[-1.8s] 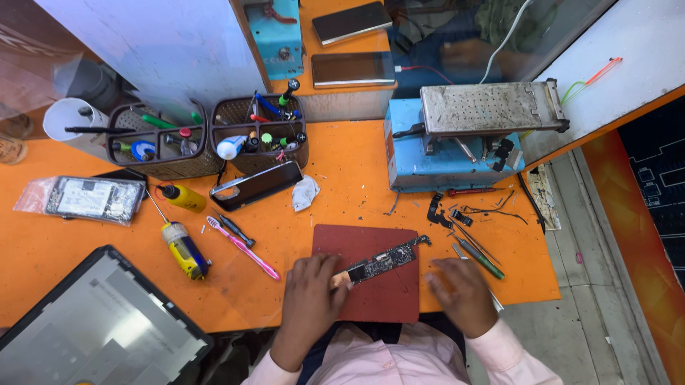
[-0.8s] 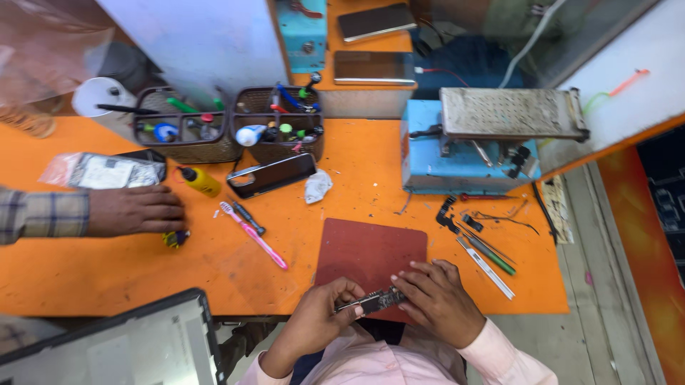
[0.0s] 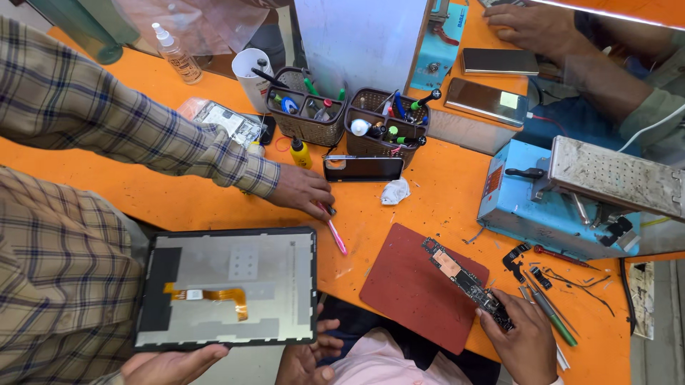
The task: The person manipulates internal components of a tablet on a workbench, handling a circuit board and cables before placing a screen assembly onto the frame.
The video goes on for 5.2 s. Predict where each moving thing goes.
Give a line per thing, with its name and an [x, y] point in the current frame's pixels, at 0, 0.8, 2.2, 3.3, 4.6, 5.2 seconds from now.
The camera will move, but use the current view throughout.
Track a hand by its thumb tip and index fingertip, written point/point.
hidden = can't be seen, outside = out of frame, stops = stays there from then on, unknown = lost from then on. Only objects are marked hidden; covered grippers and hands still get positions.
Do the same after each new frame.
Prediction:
long narrow circuit board: [467, 283] [487, 285] [433, 244] [428, 201] [422, 209] [437, 209]
tablet screen assembly with orange flex cable: [228, 289] [228, 289] [379, 262] [375, 264] [390, 266] [389, 259]
open tablet frame with white battery: [228, 291] [228, 291] [371, 261] [373, 264] [387, 262] [386, 254]
left hand: [333, 369]/[321, 316] [372, 361]/[375, 330] [277, 227]/[299, 214] [330, 302]/[304, 262] [345, 268]/[315, 234] [341, 243]/[342, 239]
right hand: [481, 313]/[497, 292] [492, 315]/[510, 300] [447, 283]/[443, 272] [444, 239]/[442, 232] [449, 248]/[440, 239] [457, 235]/[446, 237]

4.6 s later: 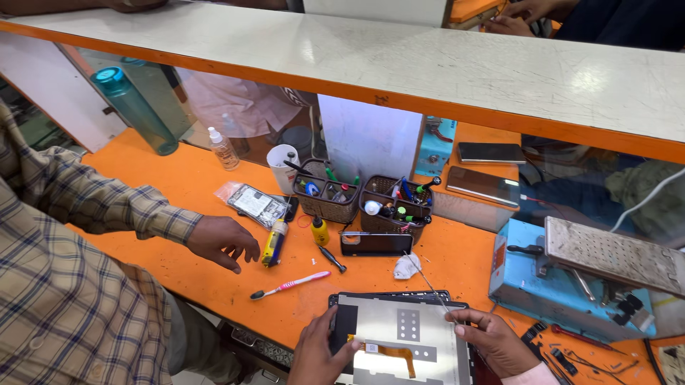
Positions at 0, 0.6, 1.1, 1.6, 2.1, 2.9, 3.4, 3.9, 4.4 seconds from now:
long narrow circuit board: [430, 287] [445, 287] [462, 285] [463, 288] [457, 281] [447, 308] [450, 320] [509, 369] outside
tablet screen assembly with orange flex cable: [401, 344] [401, 336] [398, 340] [310, 337] [279, 322] [177, 240] stops
open tablet frame with white battery: [398, 340] [397, 332] [397, 332] [397, 332] [397, 332] [394, 338] [405, 347] [457, 380] [459, 373]
left hand: [357, 342]/[330, 306] [353, 315]/[355, 312] [347, 329]/[352, 319] [250, 362]/[256, 350] [215, 350]/[219, 339] [341, 351]/[330, 335] [339, 340]/[342, 339] [388, 360]/[388, 357] [407, 342]/[421, 329]
right hand: [458, 327]/[450, 318] [466, 314]/[456, 317] [481, 310]/[469, 311] [484, 314]/[468, 313] [475, 310]/[465, 306] [465, 349]/[461, 339] [470, 361]/[464, 351] outside outside

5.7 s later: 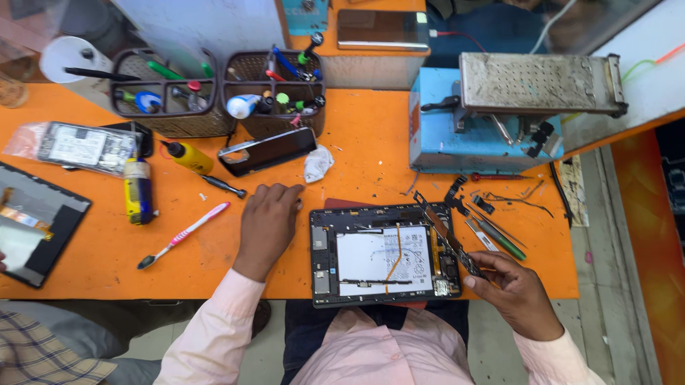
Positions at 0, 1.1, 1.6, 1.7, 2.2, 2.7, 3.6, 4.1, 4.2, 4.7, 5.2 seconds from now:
long narrow circuit board: [447, 235] [458, 246] [438, 219] [431, 216] [432, 221] [452, 241] [442, 231] [442, 240] [445, 247] [376, 230] [366, 224]
left hand: [298, 205]/[301, 190] [379, 262]/[377, 258] [357, 261]/[357, 253] [357, 258]/[355, 254] [372, 263]/[369, 252] [363, 277]/[361, 269] [365, 272]/[364, 265] [365, 277]/[359, 272] [365, 278]/[359, 274] [341, 258]/[337, 246] [335, 249]/[330, 237]
right hand: [469, 281]/[467, 258] [473, 282]/[475, 257] [454, 253]/[459, 235] [448, 243]/[452, 227] [448, 252]/[449, 232] [468, 279]/[470, 254] [463, 270]/[464, 250] [463, 279]/[465, 255] [460, 280]/[464, 255] [416, 245]/[414, 218] [405, 237]/[398, 209]

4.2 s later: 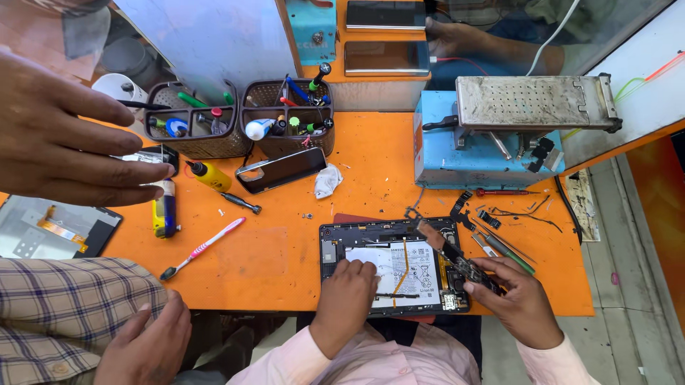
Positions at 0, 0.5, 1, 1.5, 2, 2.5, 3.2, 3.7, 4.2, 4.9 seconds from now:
long narrow circuit board: [453, 252] [385, 235] [376, 230] [376, 229] [374, 230] [373, 231] [382, 240] [385, 244] [375, 230] [377, 229]
left hand: [375, 282]/[369, 278] [352, 261]/[348, 249] [346, 253]/[342, 242] [339, 252]/[335, 239] [341, 245]/[335, 227] [352, 245]/[345, 214] [346, 251]/[347, 242] [348, 254]/[347, 249] [349, 237]/[346, 235] [336, 241]/[329, 225]
right hand: [468, 285]/[472, 261] [425, 250]/[422, 225] [414, 243]/[407, 216] [414, 242]/[407, 216] [413, 245]/[405, 218] [407, 245]/[399, 218] [418, 238]/[415, 230] [428, 246]/[421, 233] [421, 236]/[416, 213] [423, 236]/[414, 214]

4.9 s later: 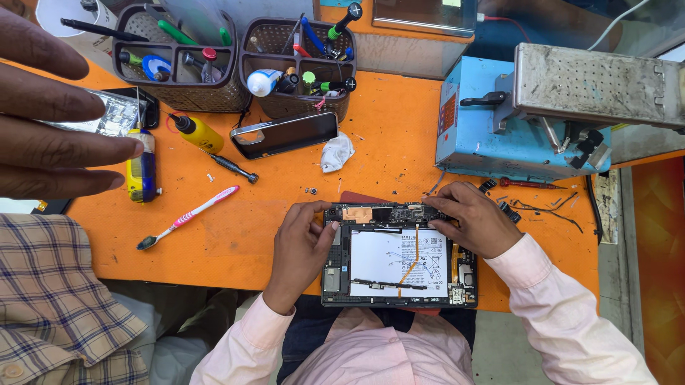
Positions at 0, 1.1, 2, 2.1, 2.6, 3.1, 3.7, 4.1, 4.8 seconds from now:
long narrow circuit board: [383, 215] [387, 211] [399, 207] [415, 206] [414, 206] stops
left hand: [335, 226]/[328, 206] [327, 225]/[323, 210] [423, 248]/[424, 229] [417, 228]/[417, 205] [406, 213]/[408, 194] [406, 211]/[407, 196] [405, 208]/[409, 199] stops
right hand: [433, 227]/[426, 201] [454, 216]/[434, 193] [460, 201]/[447, 191] [459, 202]/[447, 191] [451, 233]/[458, 216] [449, 240]/[462, 208] [475, 231]/[472, 215] [465, 221]/[463, 207] [480, 206]/[474, 194]

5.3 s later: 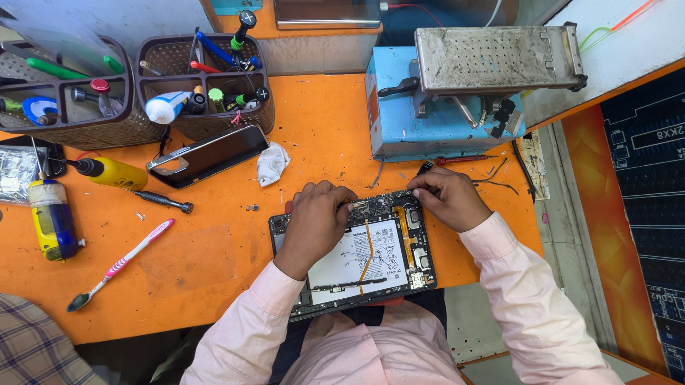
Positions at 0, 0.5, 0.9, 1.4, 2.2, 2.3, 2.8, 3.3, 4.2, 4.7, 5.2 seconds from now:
long narrow circuit board: [359, 207] [360, 208] [362, 209] [354, 213] [329, 224] [329, 223] [339, 219] [355, 215] stops
left hand: [350, 207]/[352, 200] [345, 213]/[350, 201] [355, 222]/[356, 202] [342, 233]/[344, 212] [288, 251]/[282, 228] [298, 253]/[292, 227] [308, 255]/[303, 224] [348, 249]/[343, 220] [377, 244]/[370, 212] stops
right hand: [417, 192]/[411, 186] [412, 203]/[409, 190] [407, 224]/[406, 215] [402, 218]/[396, 205] [381, 235]/[368, 213] [381, 234]/[368, 213] [412, 220]/[407, 207] [405, 221]/[405, 206] [400, 210]/[402, 204] stops

